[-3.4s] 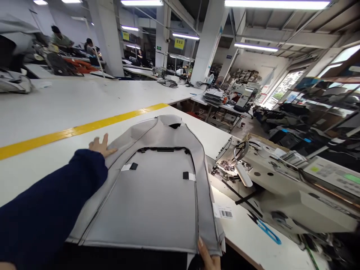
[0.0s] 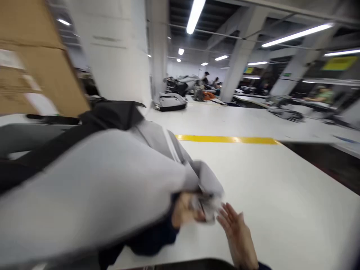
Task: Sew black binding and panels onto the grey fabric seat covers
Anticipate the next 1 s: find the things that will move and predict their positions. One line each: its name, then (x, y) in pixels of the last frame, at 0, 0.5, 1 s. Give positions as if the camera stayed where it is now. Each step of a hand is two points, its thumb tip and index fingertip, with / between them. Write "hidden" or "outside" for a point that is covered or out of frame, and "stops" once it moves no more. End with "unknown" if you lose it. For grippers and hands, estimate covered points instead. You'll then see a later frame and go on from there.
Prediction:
right hand: (240, 213)/(225, 204) outside (274, 264)/(254, 257)

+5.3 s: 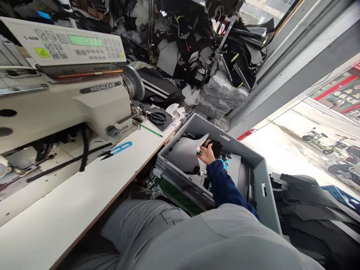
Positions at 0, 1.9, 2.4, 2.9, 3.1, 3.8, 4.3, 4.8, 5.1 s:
large black scissors: (156, 116) (156, 116) (151, 111) (122, 146) (48, 244) (73, 255) (80, 252) outside outside
right hand: (212, 142)/(198, 147) (95, 160)/(96, 162) (151, 114)/(153, 110) (123, 179)/(101, 155) (90, 256)/outside (96, 244)/outside (88, 251)/outside outside outside

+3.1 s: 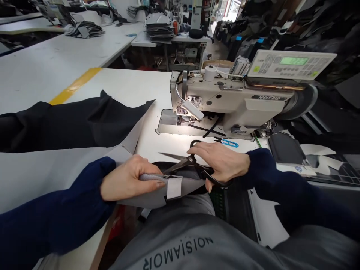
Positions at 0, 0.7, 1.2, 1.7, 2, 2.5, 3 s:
grey and black seat cover with tabs: (79, 157) (69, 160) (60, 160) (45, 164) (41, 164) (45, 164) (61, 157)
large black scissors: (194, 161) (193, 175) (194, 177) (187, 174) (184, 176) (199, 161) (295, 149)
left hand: (162, 182)/(157, 188) (153, 179)/(138, 189) (147, 180)/(132, 186) (145, 179)/(121, 187) (144, 180)/(120, 189) (142, 186)/(123, 186) (141, 180)/(149, 186)
right hand: (201, 186)/(188, 154) (204, 184)/(186, 165) (201, 182)/(190, 169) (194, 180)/(185, 167) (186, 186)/(183, 170) (197, 170)/(194, 154) (284, 150)/(290, 156)

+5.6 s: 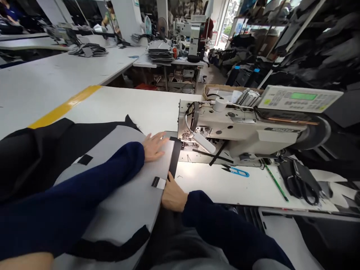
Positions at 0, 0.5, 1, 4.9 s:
grey and black seat cover with tabs: (90, 180) (97, 188) (96, 188) (117, 177)
left hand: (163, 153)/(168, 142) (157, 162)/(156, 148) (151, 151)/(147, 155) (172, 164)/(174, 155)
right hand: (158, 195)/(157, 194) (180, 166)/(181, 157) (206, 194)/(200, 188) (159, 182)/(159, 178)

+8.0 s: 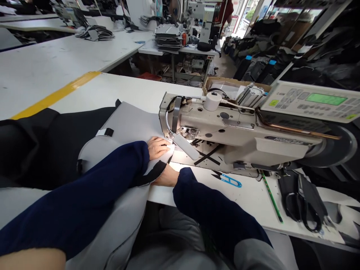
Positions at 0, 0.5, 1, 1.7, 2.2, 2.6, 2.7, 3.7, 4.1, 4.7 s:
grey and black seat cover with tabs: (93, 161) (91, 162) (91, 135) (100, 142) (93, 153) (96, 153) (96, 153) (97, 157) (93, 155) (92, 152)
left hand: (168, 150)/(169, 151) (169, 142)/(168, 144) (150, 155)/(161, 155) (160, 163)/(163, 162) (158, 167)/(164, 160) (159, 156)/(166, 151) (160, 156)/(168, 148) (165, 156)/(169, 142) (164, 156)/(170, 147) (166, 163)/(167, 163)

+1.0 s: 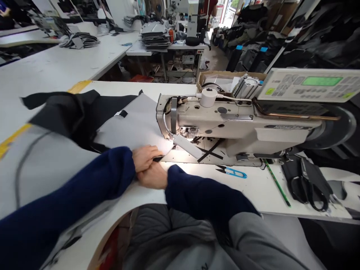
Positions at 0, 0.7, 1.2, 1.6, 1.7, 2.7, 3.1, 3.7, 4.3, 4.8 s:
grey and black seat cover with tabs: (90, 146) (100, 152) (95, 164) (98, 163) (97, 164) (99, 168) (96, 166) (94, 163) (98, 161) (101, 155)
left hand: (153, 158)/(164, 157) (163, 165)/(166, 163) (161, 169)/(167, 162) (161, 159)/(168, 152) (163, 158)/(169, 149) (168, 157)/(170, 143) (166, 158)/(171, 148) (169, 164)/(170, 164) (166, 164)/(170, 161) (167, 161)/(170, 160)
right hand: (144, 184)/(145, 179) (164, 188)/(165, 189) unknown

